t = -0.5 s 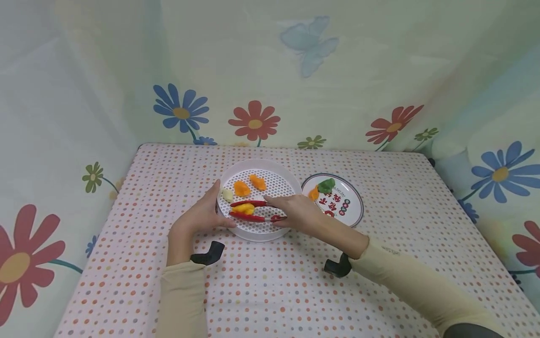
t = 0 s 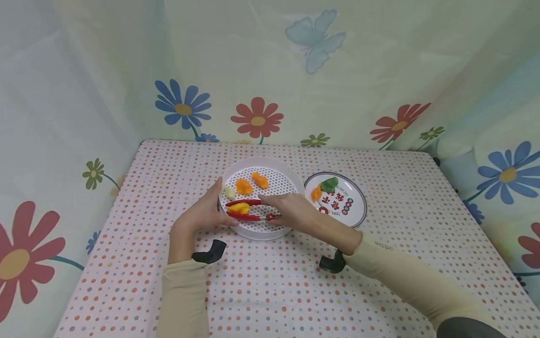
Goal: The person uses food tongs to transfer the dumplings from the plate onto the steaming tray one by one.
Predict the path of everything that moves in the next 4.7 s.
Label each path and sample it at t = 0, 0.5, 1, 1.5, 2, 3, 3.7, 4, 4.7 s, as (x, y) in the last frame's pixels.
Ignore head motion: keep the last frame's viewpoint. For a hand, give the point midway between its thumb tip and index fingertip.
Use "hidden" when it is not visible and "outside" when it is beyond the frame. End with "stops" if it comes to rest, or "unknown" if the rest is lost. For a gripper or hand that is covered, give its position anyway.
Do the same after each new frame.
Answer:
red food tongs: (252, 210) (253, 209) (267, 202) (355, 202) (343, 210) (342, 211) (335, 207) (339, 209) (286, 202)
orange dumpling: (316, 193) (316, 193) (316, 193) (316, 193) (316, 193) (317, 193) (315, 192) (319, 190) (263, 193)
right hand: (275, 212) (275, 211) (293, 205) (382, 214) (371, 223) (369, 225) (360, 220) (365, 221) (312, 210)

